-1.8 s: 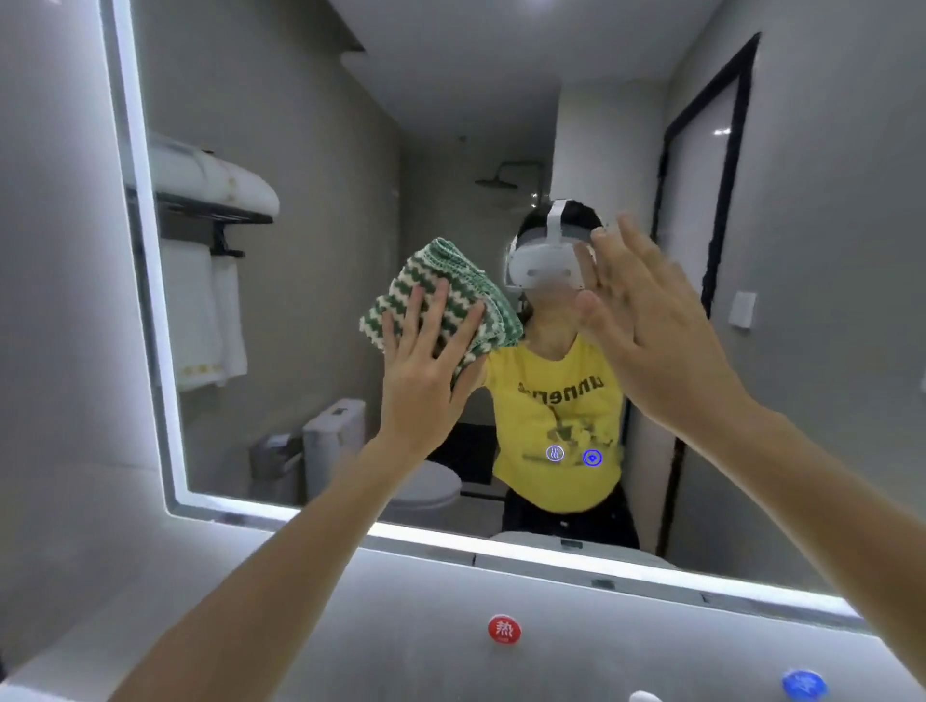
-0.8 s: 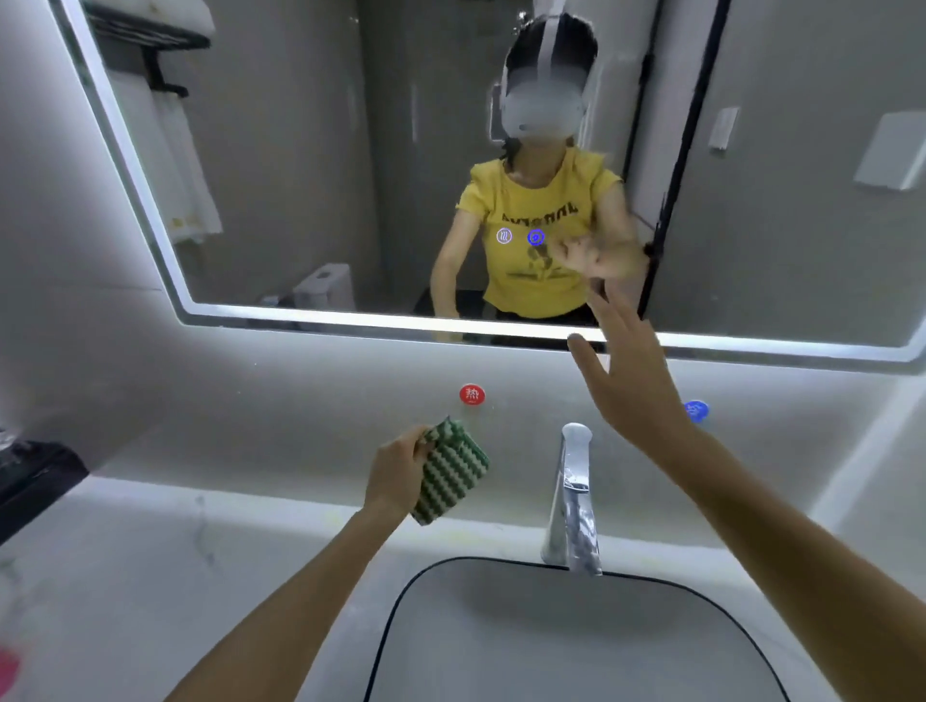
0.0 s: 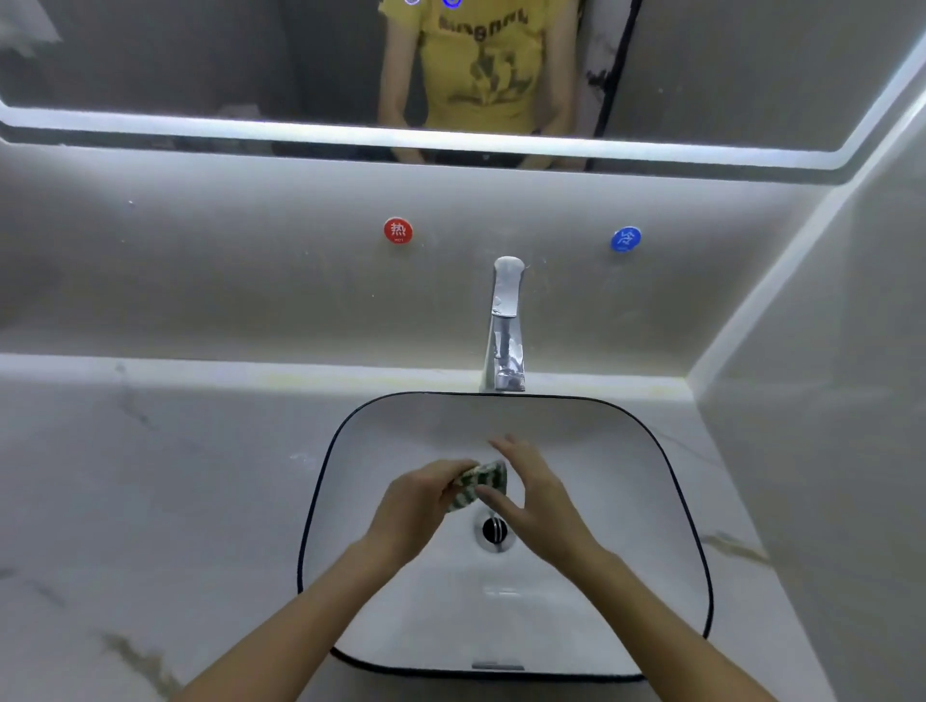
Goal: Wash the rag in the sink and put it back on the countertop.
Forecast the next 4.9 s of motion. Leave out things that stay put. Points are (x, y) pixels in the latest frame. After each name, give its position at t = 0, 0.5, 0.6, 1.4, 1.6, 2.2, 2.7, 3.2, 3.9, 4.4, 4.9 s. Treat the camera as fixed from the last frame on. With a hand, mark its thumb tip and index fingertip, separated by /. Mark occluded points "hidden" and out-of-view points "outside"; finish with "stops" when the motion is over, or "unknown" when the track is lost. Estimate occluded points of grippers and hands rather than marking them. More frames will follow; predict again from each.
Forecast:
green and white striped rag: (479, 482) (497, 547) (508, 549) (549, 552) (543, 545) (546, 534) (550, 536) (545, 542) (517, 569) (507, 548) (501, 520)
left hand: (461, 487)/(474, 459) (471, 531)/(474, 517) (477, 535)/(482, 520) (503, 531)/(527, 510) (517, 498)/(522, 501) (512, 508)/(517, 502) (516, 507)/(527, 503) (523, 531)/(524, 514) (538, 583)/(531, 569) (540, 579)/(527, 566) (483, 503)/(485, 499)
right hand: (476, 487)/(485, 435) (520, 521)/(512, 512) (528, 523)/(519, 511) (590, 524)/(581, 509) (581, 513)/(572, 510) (580, 510)/(576, 489) (599, 520)/(592, 522) (568, 554)/(563, 489) (542, 598)/(521, 538) (554, 538)/(540, 527) (509, 529)/(515, 535)

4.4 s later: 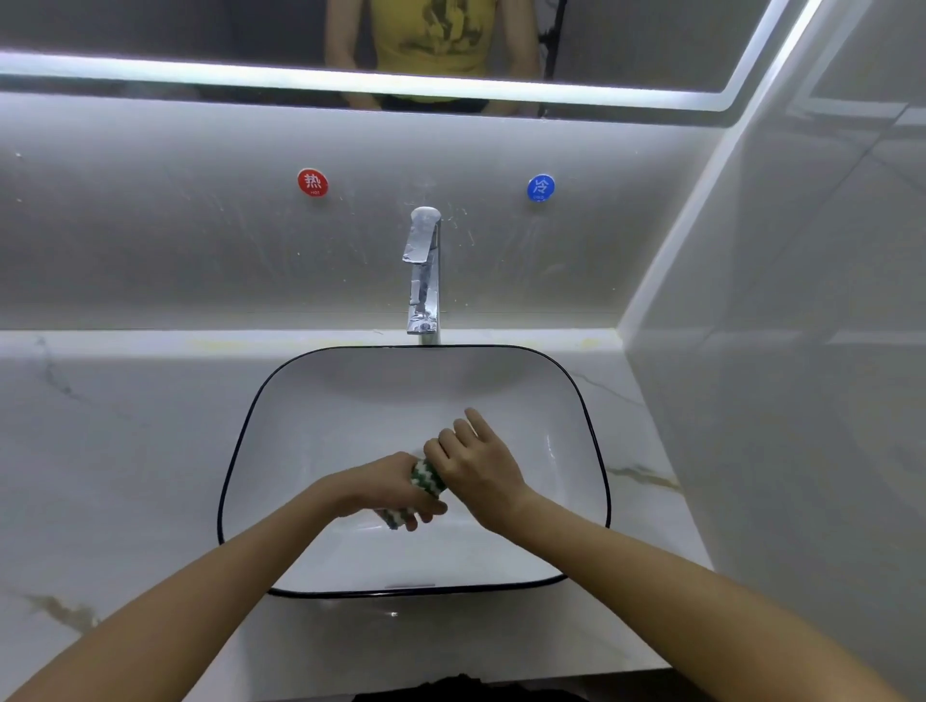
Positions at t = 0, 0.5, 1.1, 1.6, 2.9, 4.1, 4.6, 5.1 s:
green and white striped rag: (420, 483) (422, 462) (412, 457) (420, 461) (323, 487) outside outside outside
left hand: (448, 508)/(438, 498) (404, 448)/(408, 445) (424, 466)/(423, 469) (408, 456)/(405, 453) (307, 524)/(313, 473) outside outside outside
right hand: (466, 473)/(453, 463) (428, 469)/(432, 474) (452, 508)/(414, 446) (429, 467)/(433, 468) (358, 473)/(337, 445) outside outside outside/(27, 576)

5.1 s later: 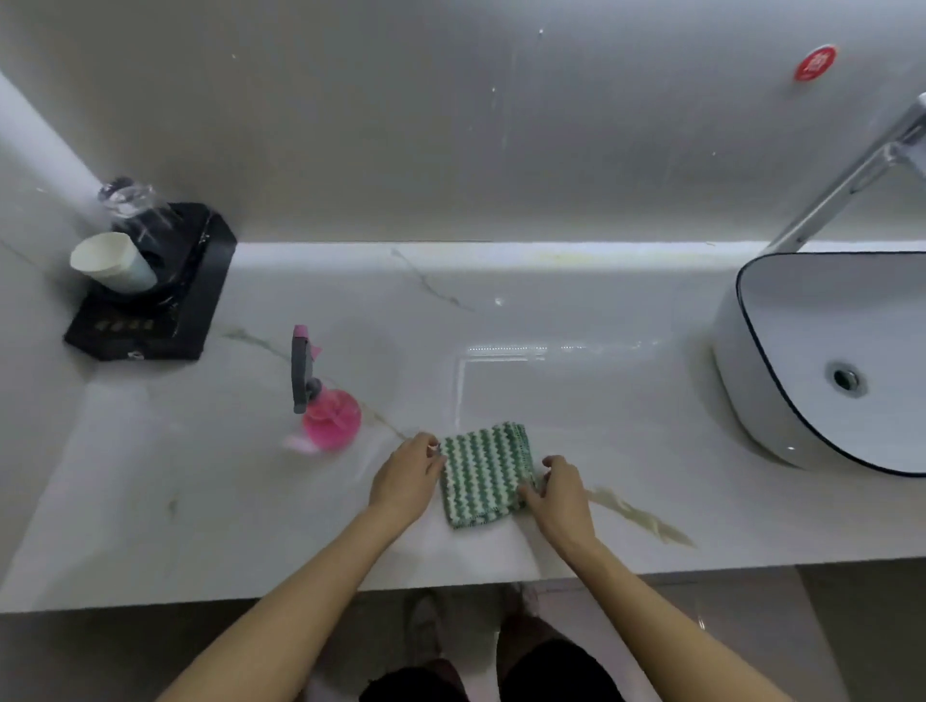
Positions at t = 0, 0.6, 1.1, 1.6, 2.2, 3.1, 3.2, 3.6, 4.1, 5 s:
pink spray bottle: (321, 401) (321, 401) (321, 401) (321, 401) (321, 401) (283, 411) (243, 409) (101, 399) (90, 383) (95, 387)
left hand: (440, 451)/(436, 442) (448, 472)/(487, 442) (444, 440)/(445, 423) (415, 437)/(417, 429) (318, 439)/(283, 430) (291, 400)/(258, 340) (252, 397)/(212, 339) (108, 399)/(77, 353) (99, 385)/(81, 359) (395, 424)/(381, 396)
right hand: (521, 483)/(542, 463) (517, 502)/(544, 498) (527, 449)/(521, 416) (505, 439)/(498, 427) (374, 430)/(368, 391) (295, 405)/(291, 409) (250, 406)/(246, 408) (105, 396)/(100, 387) (90, 387)/(98, 381) (446, 424)/(429, 404)

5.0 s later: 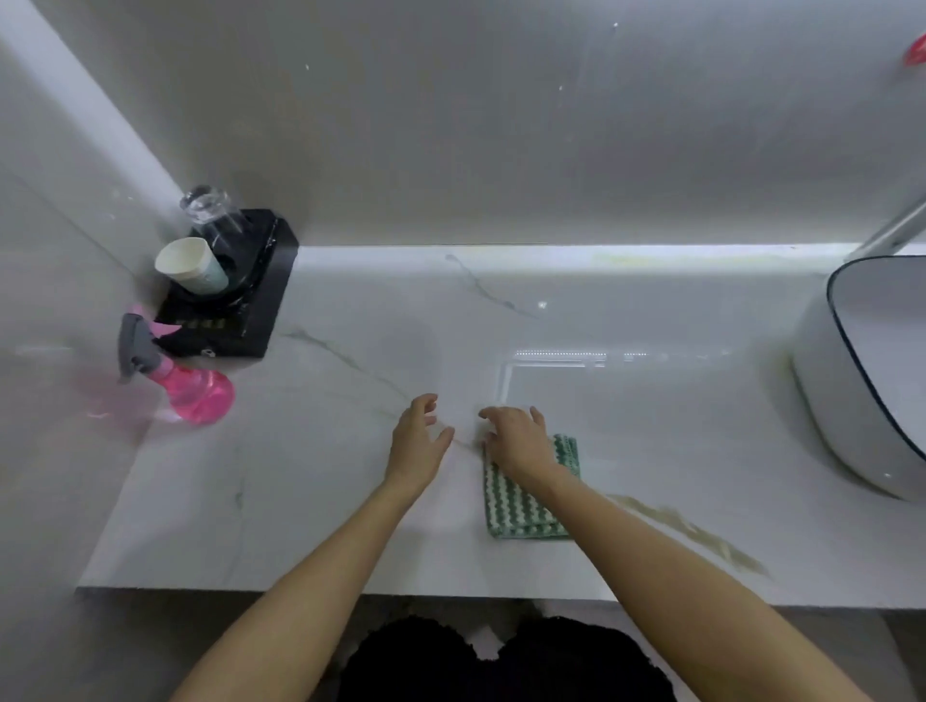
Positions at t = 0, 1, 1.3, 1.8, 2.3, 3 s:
green and white striped rag: (531, 488) (316, 520) (186, 535) (186, 501) (196, 499) (183, 504)
left hand: (448, 427)/(434, 398) (276, 489)/(283, 478) (150, 502)/(152, 490) (156, 461)/(154, 453) (164, 475)/(166, 459) (147, 491)/(154, 457)
right hand: (500, 429)/(482, 408) (339, 481)/(338, 464) (215, 498)/(218, 480) (228, 453)/(227, 441) (313, 447)/(304, 437) (225, 459)/(220, 447)

